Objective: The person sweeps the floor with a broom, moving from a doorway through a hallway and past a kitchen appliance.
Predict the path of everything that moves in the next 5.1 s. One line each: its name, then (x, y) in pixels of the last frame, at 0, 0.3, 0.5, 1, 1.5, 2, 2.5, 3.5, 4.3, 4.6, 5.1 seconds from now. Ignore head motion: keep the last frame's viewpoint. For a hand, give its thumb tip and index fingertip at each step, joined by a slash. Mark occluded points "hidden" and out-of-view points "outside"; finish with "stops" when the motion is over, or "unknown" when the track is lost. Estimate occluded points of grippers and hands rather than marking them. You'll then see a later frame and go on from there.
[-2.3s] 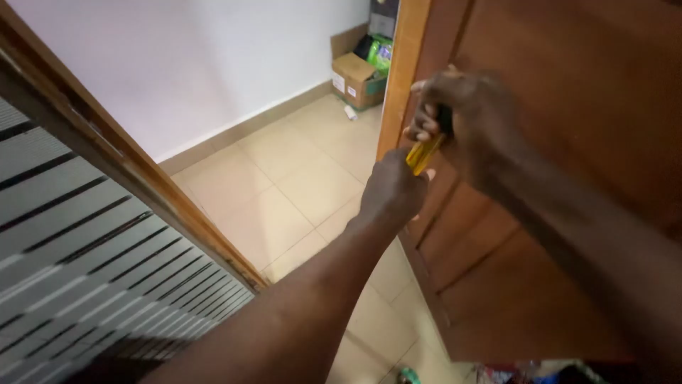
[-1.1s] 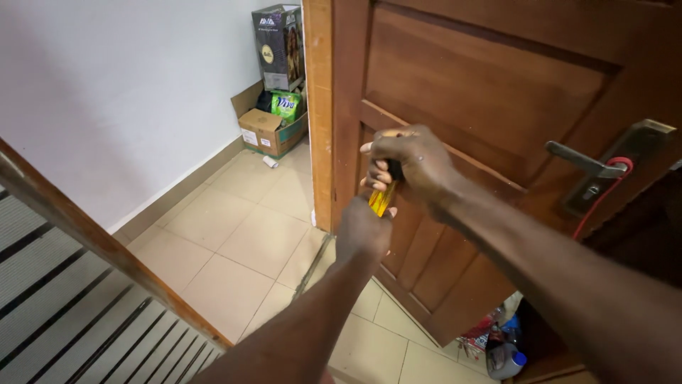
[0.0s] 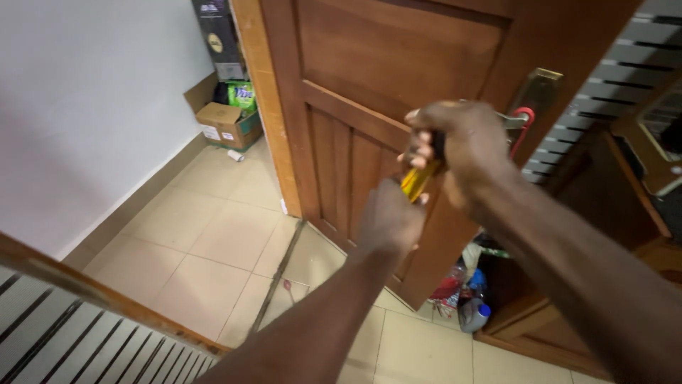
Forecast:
broom with yellow handle: (413, 185) (515, 167) (551, 182) (379, 289) (429, 277) (392, 278) (347, 252) (338, 220) (317, 233) (318, 228) (335, 200)
left hand: (426, 196)/(409, 192) (522, 194)/(507, 177) (553, 203)/(537, 189) (473, 277)/(475, 268) (531, 287)/(529, 276) (468, 290)/(476, 275) (413, 267)/(423, 260) (419, 217)/(422, 211) (393, 237)/(389, 234) (402, 227)/(397, 222) (421, 171)/(418, 162)
right hand: (417, 116)/(420, 124) (540, 74)/(539, 83) (564, 92)/(566, 104) (509, 232)/(499, 242) (604, 227)/(611, 240) (514, 245)/(512, 263) (444, 225)/(443, 241) (466, 159)/(475, 167) (411, 189)/(414, 197) (433, 176)/(438, 188) (432, 96)/(439, 102)

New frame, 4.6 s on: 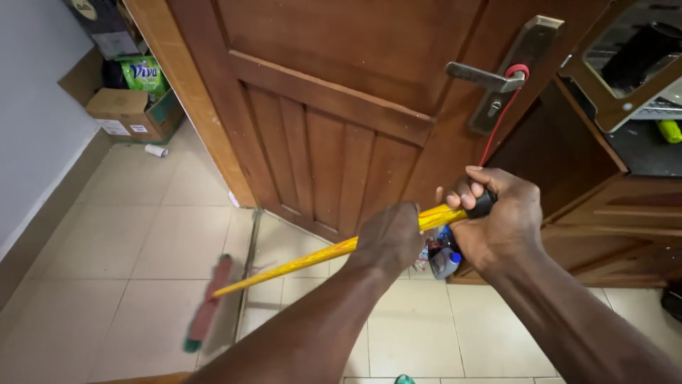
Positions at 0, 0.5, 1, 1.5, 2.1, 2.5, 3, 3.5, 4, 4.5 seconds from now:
broom with yellow handle: (325, 254) (345, 218) (307, 221) (306, 202) (318, 203) (305, 192) (296, 184) (405, 126) (306, 191) (308, 185)
left hand: (429, 231)/(418, 223) (452, 160)/(439, 145) (396, 185)/(393, 173) (402, 168)/(399, 160) (413, 167)/(405, 150) (390, 162)/(386, 157) (384, 152)/(379, 147) (408, 149)/(400, 140) (392, 156)/(385, 149) (410, 134)/(401, 120)
right hand: (476, 168)/(488, 184) (488, 56)/(505, 65) (421, 117)/(427, 120) (452, 83)/(463, 97) (434, 86)/(443, 91) (425, 79)/(439, 96) (424, 68)/(435, 81) (427, 60)/(439, 67) (422, 76)/(433, 87) (430, 36)/(441, 44)

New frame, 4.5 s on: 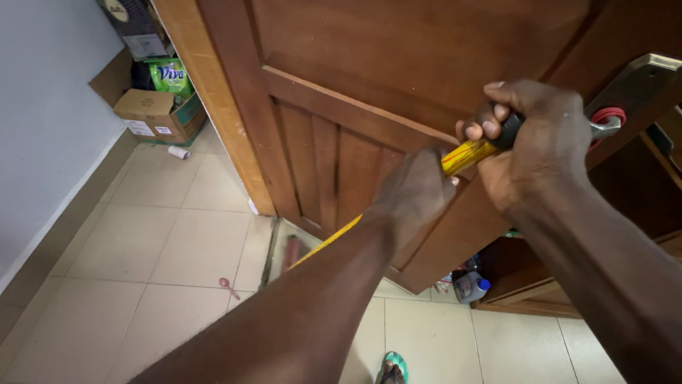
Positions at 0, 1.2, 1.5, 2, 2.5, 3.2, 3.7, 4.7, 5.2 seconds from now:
broom with yellow handle: (339, 234) (353, 212) (356, 212) (408, 129) (305, 172) (293, 199) (292, 206) (200, 216) (239, 176)
left hand: (455, 182)/(443, 163) (441, 176)/(432, 165) (452, 150)/(448, 135) (415, 150)/(402, 137) (391, 138)/(397, 127) (376, 150)/(374, 139) (376, 156)/(375, 148) (278, 177)/(282, 166) (331, 130)/(328, 117)
right hand: (500, 86)/(515, 97) (508, 98)/(526, 105) (517, 53)/(524, 55) (426, 63)/(438, 63) (440, 50)/(453, 60) (390, 58)/(403, 66) (398, 62)/(407, 70) (288, 107)/(296, 116) (332, 25)/(340, 28)

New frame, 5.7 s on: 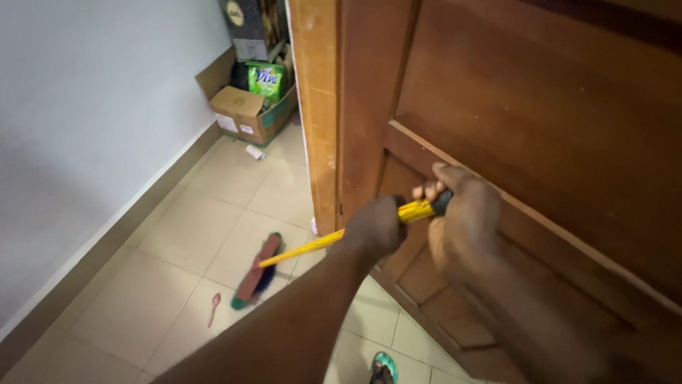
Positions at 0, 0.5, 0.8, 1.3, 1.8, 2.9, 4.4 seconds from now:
broom with yellow handle: (325, 241) (363, 201) (354, 203) (314, 214) (333, 209) (325, 192) (287, 185)
left hand: (405, 224)/(404, 214) (462, 160)/(458, 141) (446, 162)/(441, 146) (388, 194)/(387, 177) (424, 136)/(409, 125) (407, 142)/(393, 127) (371, 140)/(372, 130)
right hand: (442, 165)/(444, 175) (529, 58)/(535, 71) (487, 72)/(495, 82) (418, 124)/(423, 136) (445, 28)/(450, 41) (425, 44)/(439, 58) (387, 56)/(392, 68)

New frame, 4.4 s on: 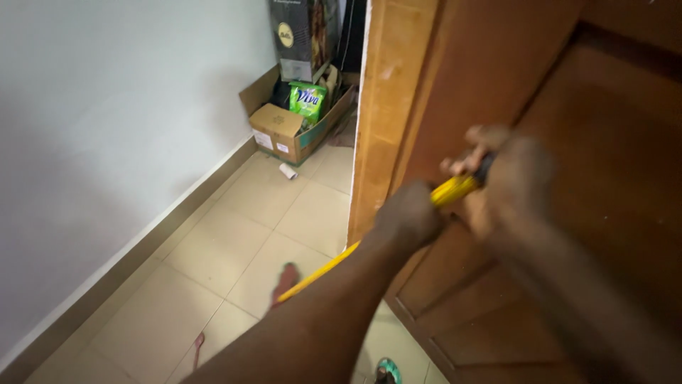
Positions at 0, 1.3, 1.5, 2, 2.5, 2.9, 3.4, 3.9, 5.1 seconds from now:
broom with yellow handle: (336, 261) (316, 236) (316, 233) (309, 241) (296, 212) (291, 224) (286, 213) (306, 194) (319, 105)
left hand: (437, 213)/(438, 199) (394, 226)/(401, 214) (424, 195)/(428, 180) (423, 198)/(418, 181) (393, 173)/(389, 158) (393, 174)/(396, 160) (379, 192)/(382, 174) (391, 174)/(402, 157) (330, 127)/(341, 117)
right hand: (478, 131)/(485, 147) (420, 165)/(424, 179) (473, 112)/(472, 118) (441, 113)/(445, 125) (417, 82)/(420, 93) (402, 91)/(409, 102) (395, 119)/(399, 136) (403, 95)/(408, 109) (316, 42)/(321, 53)

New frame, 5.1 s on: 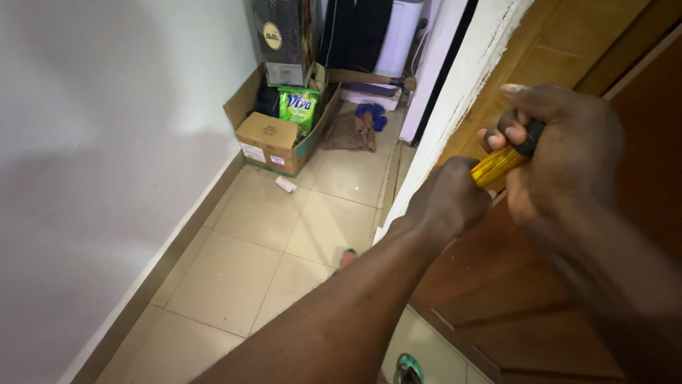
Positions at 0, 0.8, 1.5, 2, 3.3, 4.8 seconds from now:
broom with yellow handle: (485, 171) (324, 243) (343, 221) (436, 144) (412, 123) (409, 108)
left hand: (487, 194)/(485, 173) (425, 212)/(422, 205) (469, 168)/(467, 148) (429, 170)/(430, 155) (409, 156)/(402, 155) (411, 133)/(407, 129)
right hand: (520, 91)/(536, 110) (460, 118)/(473, 137) (500, 41)/(511, 62) (453, 71)/(465, 81) (428, 47)/(440, 59) (424, 30)/(438, 36)

